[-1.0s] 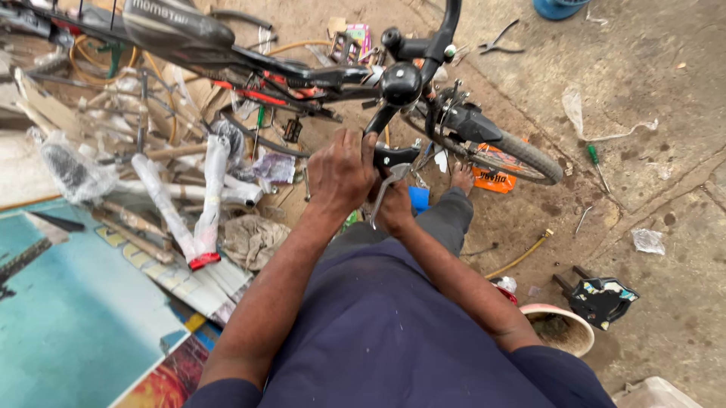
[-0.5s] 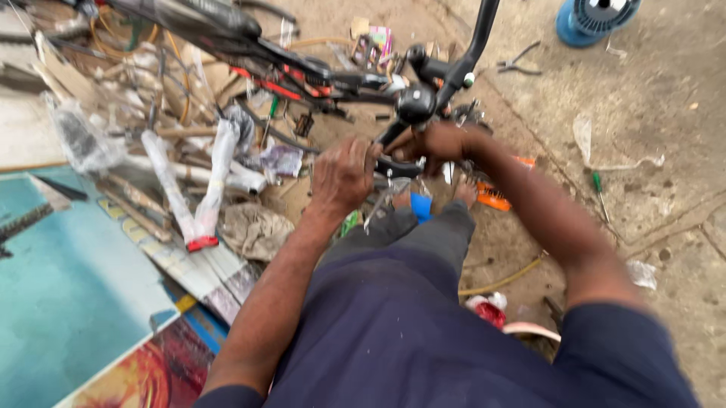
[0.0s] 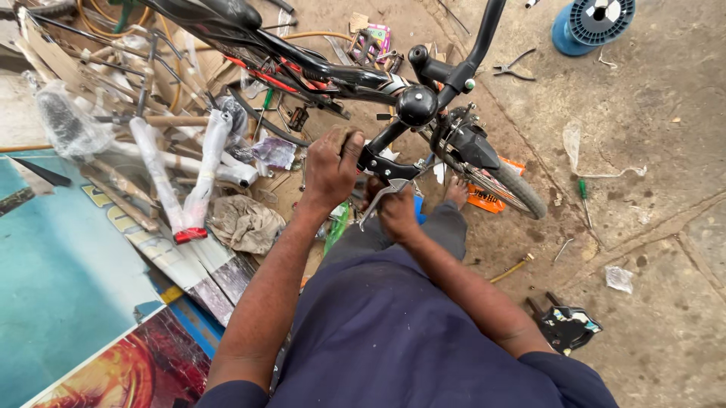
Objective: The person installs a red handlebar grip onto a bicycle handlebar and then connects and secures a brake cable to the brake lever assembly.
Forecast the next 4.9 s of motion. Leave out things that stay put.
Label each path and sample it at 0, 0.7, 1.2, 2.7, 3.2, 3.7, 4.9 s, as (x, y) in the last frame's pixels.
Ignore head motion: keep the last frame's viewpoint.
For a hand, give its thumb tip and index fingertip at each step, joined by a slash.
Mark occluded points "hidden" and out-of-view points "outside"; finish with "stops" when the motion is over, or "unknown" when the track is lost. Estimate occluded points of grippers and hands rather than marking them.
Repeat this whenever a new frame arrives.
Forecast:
left hand: (359, 134)/(358, 139) (381, 148)/(368, 146) (377, 137)/(367, 140) (382, 129)/(376, 128) (374, 128)/(371, 127) (375, 133)/(375, 131) (366, 130)/(362, 123)
right hand: (372, 181)/(369, 188) (414, 174)/(392, 160) (383, 173)/(378, 182) (405, 178)/(403, 174) (384, 162)/(377, 166) (388, 163)/(380, 160) (376, 173)/(369, 171)

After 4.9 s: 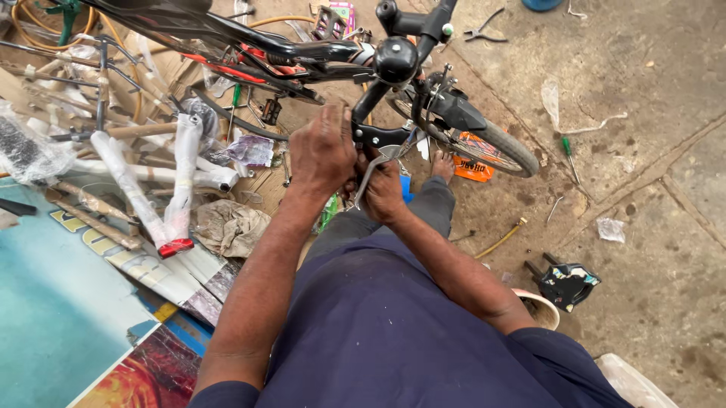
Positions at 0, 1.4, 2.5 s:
small metal wrench: hidden (500, 190) (507, 167)
left hand: (346, 111)/(341, 104) (366, 155)/(357, 130) (129, 364)/(112, 351)
right hand: (362, 155)/(354, 153) (494, 196)/(487, 193) (502, 173)/(498, 170)

